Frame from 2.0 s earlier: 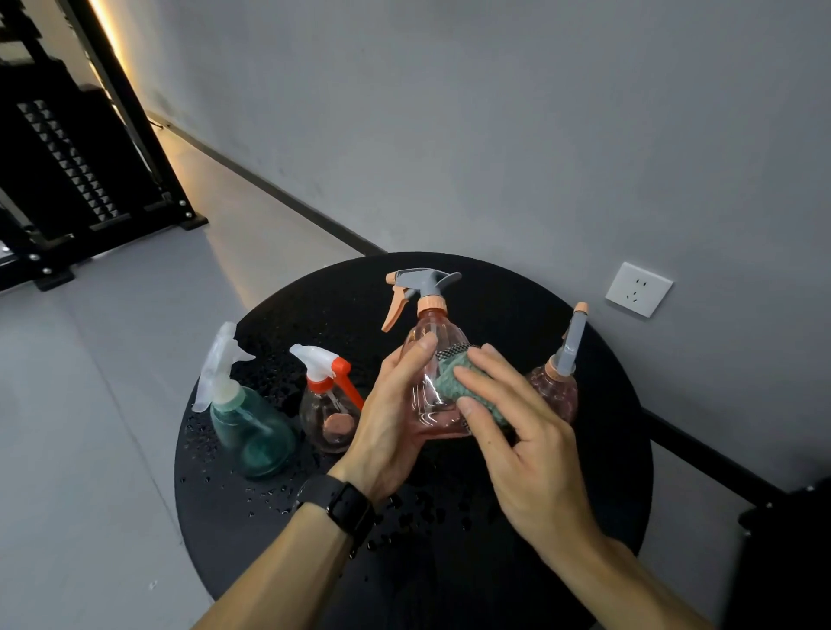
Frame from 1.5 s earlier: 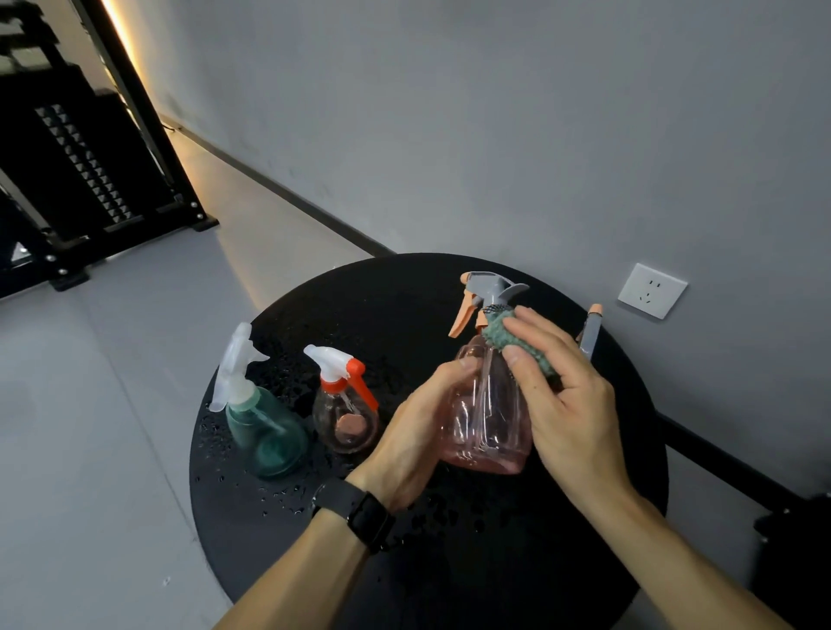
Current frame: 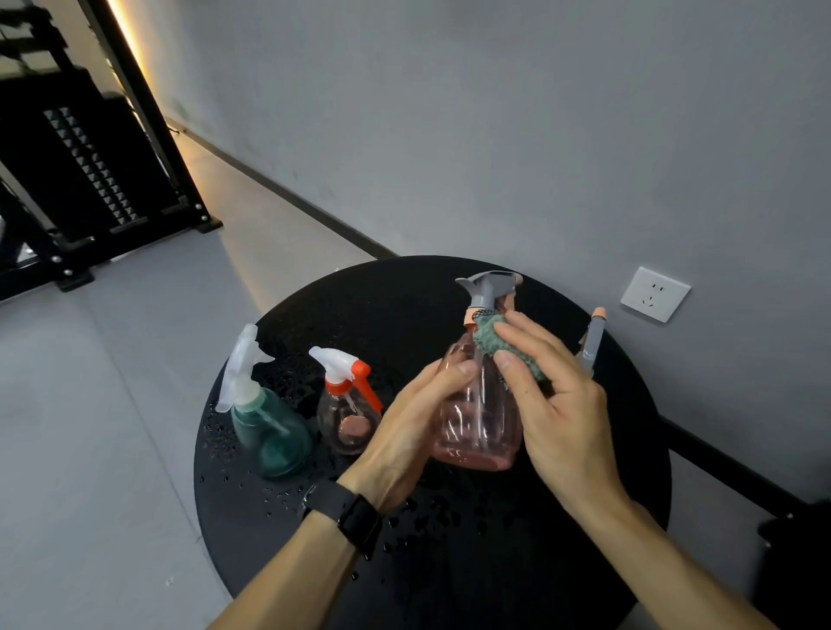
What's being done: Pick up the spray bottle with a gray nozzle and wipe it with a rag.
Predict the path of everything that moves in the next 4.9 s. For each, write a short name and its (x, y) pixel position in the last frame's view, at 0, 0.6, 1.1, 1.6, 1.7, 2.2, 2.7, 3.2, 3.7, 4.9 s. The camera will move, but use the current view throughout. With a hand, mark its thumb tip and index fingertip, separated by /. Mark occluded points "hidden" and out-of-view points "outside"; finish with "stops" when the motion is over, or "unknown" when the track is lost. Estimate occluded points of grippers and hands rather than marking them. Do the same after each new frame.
pink spray bottle with gray head: (480, 383) (455, 359) (464, 382) (454, 371) (458, 359) (460, 372) (449, 370) (453, 365) (466, 410) (465, 429)
green rag: (504, 342) (498, 396) (497, 367) (467, 361) (461, 374) (494, 351) (469, 370) (489, 386) (502, 353) (528, 328)
left hand: (471, 360)/(491, 364) (453, 338)/(480, 345) (439, 341)/(492, 354) (428, 342)/(484, 355) (422, 336)/(483, 354) (444, 338)/(497, 347) (443, 345)/(485, 357) (420, 330)/(480, 348) (483, 366)/(479, 368) (477, 389)/(481, 387)
right hand: (501, 357)/(495, 321) (497, 423)/(496, 375) (503, 392)/(499, 352) (473, 403)/(460, 364) (463, 424)/(445, 386) (500, 389)/(502, 347) (471, 410)/(457, 372) (501, 423)/(483, 393) (513, 387)/(507, 350) (535, 359)/(533, 328)

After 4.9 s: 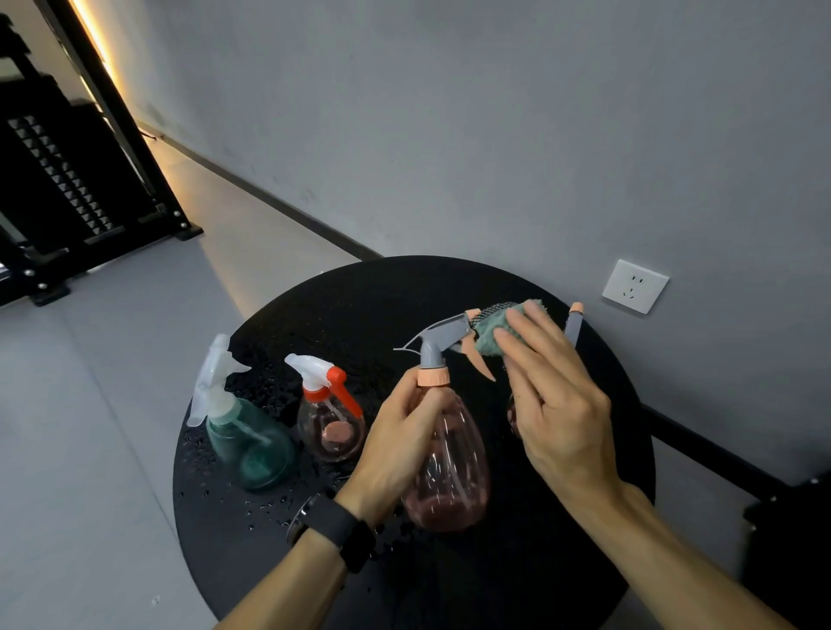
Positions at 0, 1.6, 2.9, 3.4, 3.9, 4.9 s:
pink spray bottle with gray head: (444, 431) (444, 416) (440, 418) (436, 428) (428, 443) (433, 457)
green rag: (503, 327) (432, 384) (435, 383) (494, 345) (486, 350) (462, 361)
left hand: (454, 390)/(459, 388) (442, 413)/(434, 393) (447, 402)/(450, 390) (466, 406)/(459, 374) (438, 383)/(446, 390) (454, 380)/(447, 388)
right hand: (511, 357)/(508, 327) (453, 416)/(427, 385) (444, 418)/(422, 389) (510, 363)/(495, 335) (505, 362)/(490, 332) (477, 385)/(470, 350)

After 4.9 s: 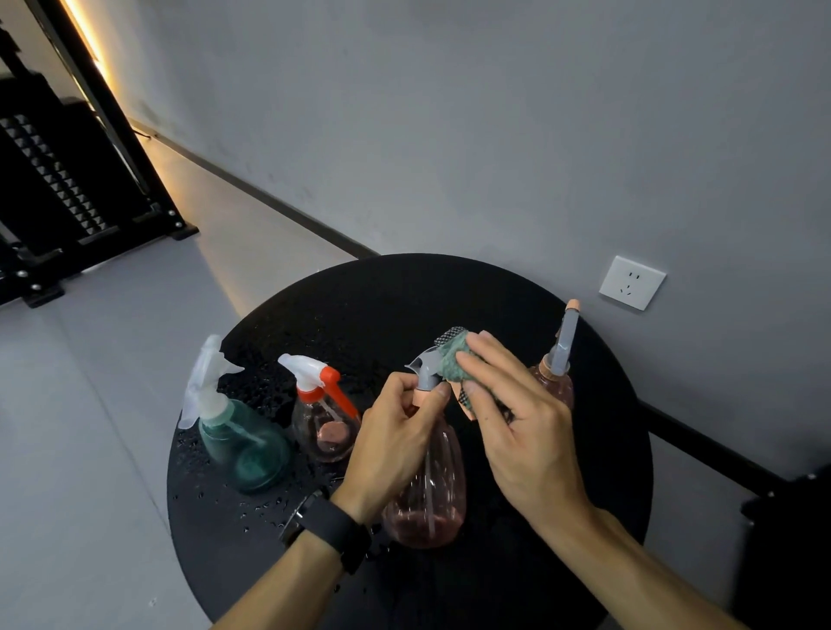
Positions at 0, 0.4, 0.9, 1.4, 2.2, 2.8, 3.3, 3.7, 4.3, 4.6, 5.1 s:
pink spray bottle with gray head: (428, 457) (429, 456) (429, 445) (434, 437) (437, 450) (440, 438) (443, 424) (436, 415) (428, 410) stops
green rag: (457, 360) (491, 360) (448, 386) (483, 364) (449, 367) (455, 356) (476, 375) (521, 344) (511, 346) (516, 345) (541, 338)
left hand: (449, 379)/(442, 387) (441, 378)/(435, 388) (437, 372)/(433, 379) (424, 360)/(433, 358) (441, 369)/(465, 352) (435, 359)/(456, 344) (439, 360)/(438, 339) (435, 382)/(429, 336) (427, 378)/(420, 340) (432, 380)/(409, 325) (403, 390)/(402, 323)
right hand: (473, 385)/(464, 349) (493, 373)/(495, 333) (456, 402)/(448, 365) (488, 384)/(485, 347) (464, 390)/(447, 354) (476, 382)/(463, 348) (493, 389)/(476, 358) (537, 365)/(525, 331) (528, 367)/(514, 336) (531, 366)/(518, 332) (555, 362)/(545, 327)

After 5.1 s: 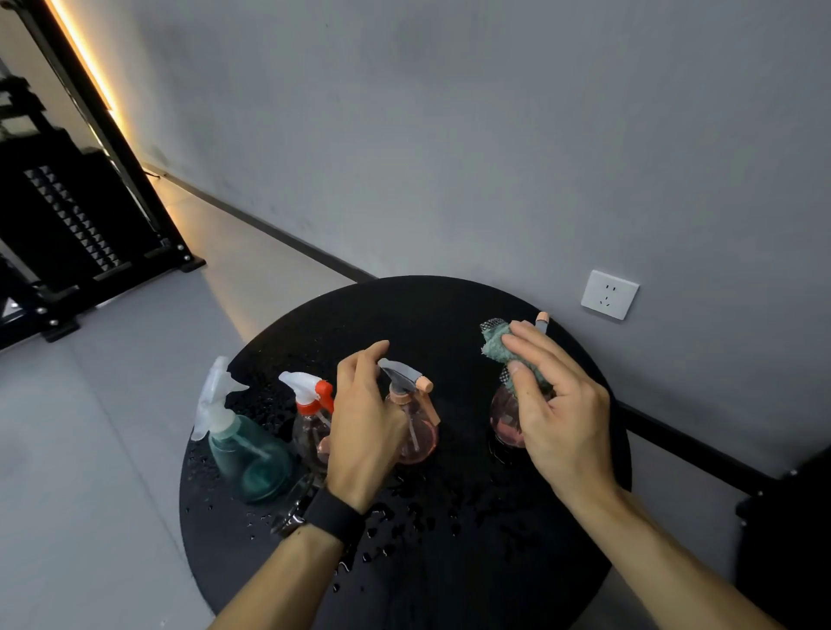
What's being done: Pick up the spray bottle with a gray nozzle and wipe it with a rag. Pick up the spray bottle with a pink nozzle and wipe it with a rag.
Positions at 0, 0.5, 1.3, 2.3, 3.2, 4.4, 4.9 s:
pink spray bottle with gray head: (518, 392) (518, 392) (542, 398) (420, 349) (321, 360) (308, 335) (299, 315)
green rag: (504, 346) (578, 337) (608, 346) (475, 316) (318, 340) (365, 311) (360, 336)
left hand: (389, 399)/(386, 339) (519, 413)/(537, 386) (546, 369)/(544, 382) (396, 315)/(446, 321) (297, 329)/(356, 337) (323, 318)/(356, 308) (303, 310)/(341, 302)
right hand: (517, 367)/(506, 336) (588, 352)/(580, 320) (613, 352)/(607, 322) (476, 326)/(476, 289) (337, 363)/(314, 336) (373, 327)/(355, 292) (369, 353)/(354, 311)

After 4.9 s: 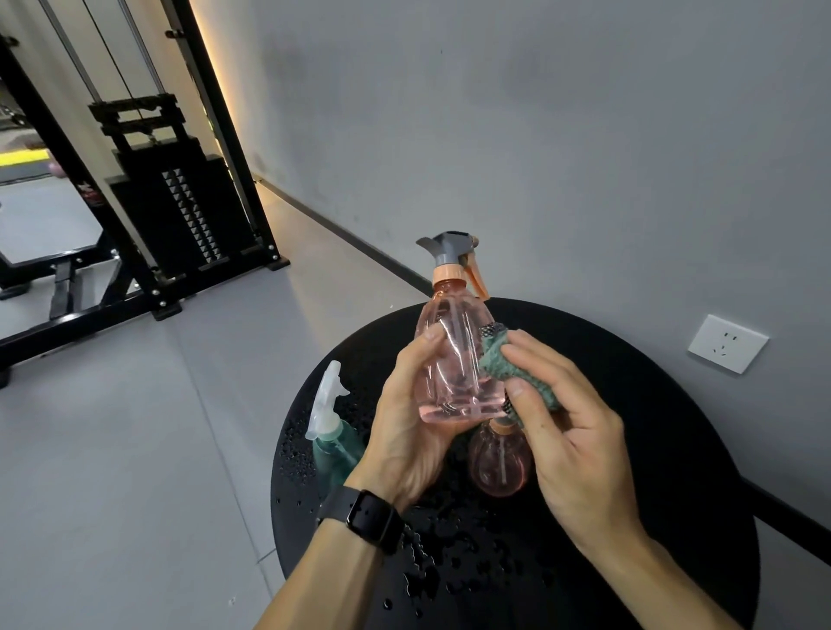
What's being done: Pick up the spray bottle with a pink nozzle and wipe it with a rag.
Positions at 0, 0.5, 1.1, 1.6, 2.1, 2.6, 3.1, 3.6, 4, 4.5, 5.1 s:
pink spray bottle with gray head: (457, 340) (494, 366) (442, 331) (490, 353) (474, 342) (483, 347) (505, 369) (468, 339) (471, 346) (485, 370) (445, 338)
green rag: (508, 368) (528, 330) (503, 373) (536, 339) (521, 349) (527, 366) (546, 335) (518, 371) (521, 364) (527, 334) (510, 375)
left hand: (449, 333)/(485, 329) (467, 353)/(504, 362) (445, 328)/(456, 326) (460, 340)/(497, 357) (486, 353)/(458, 348) (474, 347)/(477, 352) (527, 375)/(504, 366) (456, 335)/(485, 338) (452, 340)/(501, 349) (485, 362)/(514, 374) (448, 322)/(471, 320)
right hand: (514, 385)/(506, 341) (531, 348)/(521, 308) (502, 396)/(495, 351) (531, 356)/(530, 313) (524, 368)/(517, 325) (527, 384)/(526, 339) (545, 344)/(543, 304) (518, 394)/(517, 347) (522, 379)/(520, 338) (526, 355)/(519, 312) (509, 400)/(505, 352)

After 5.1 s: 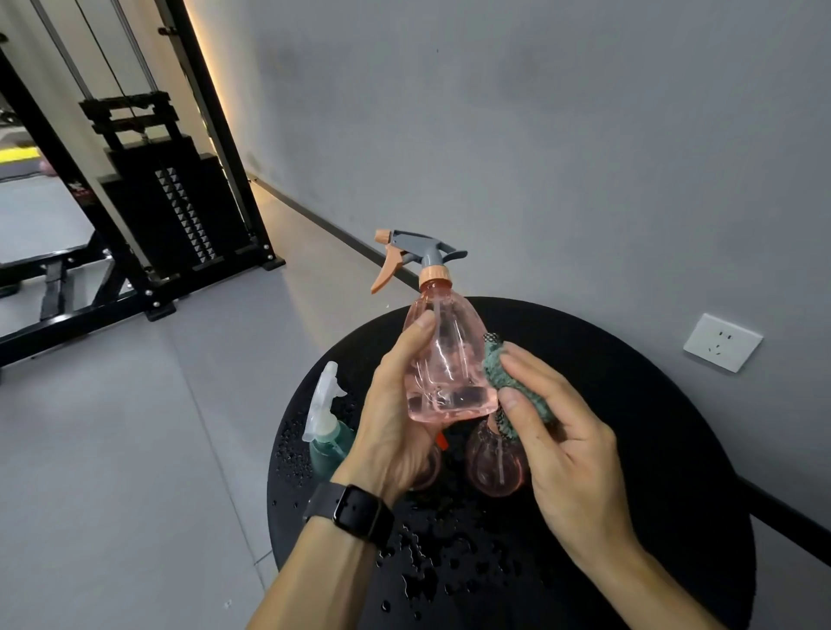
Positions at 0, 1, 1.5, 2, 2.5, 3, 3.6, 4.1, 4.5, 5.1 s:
pink spray bottle with gray head: (444, 338) (470, 333) (465, 334) (495, 353) (478, 354) (450, 335) (493, 374) (440, 351) (433, 358) (426, 347)
green rag: (509, 375) (530, 351) (513, 360) (541, 324) (522, 332) (504, 359) (525, 318) (499, 355) (515, 344) (445, 362)
left hand: (447, 322)/(470, 320) (480, 341)/(470, 326) (458, 326)/(450, 320) (514, 370)/(503, 351) (503, 360)/(470, 338) (441, 330)/(470, 320) (506, 370)/(502, 360) (444, 327)/(453, 321) (412, 309)/(440, 316) (395, 312)/(454, 325)
right hand: (508, 400)/(504, 352) (533, 369)/(524, 323) (518, 383)/(508, 334) (541, 337)/(534, 298) (527, 352)/(513, 309) (506, 379)/(495, 332) (527, 335)/(514, 295) (500, 372)/(484, 330) (510, 365)/(513, 311) (451, 417)/(430, 375)

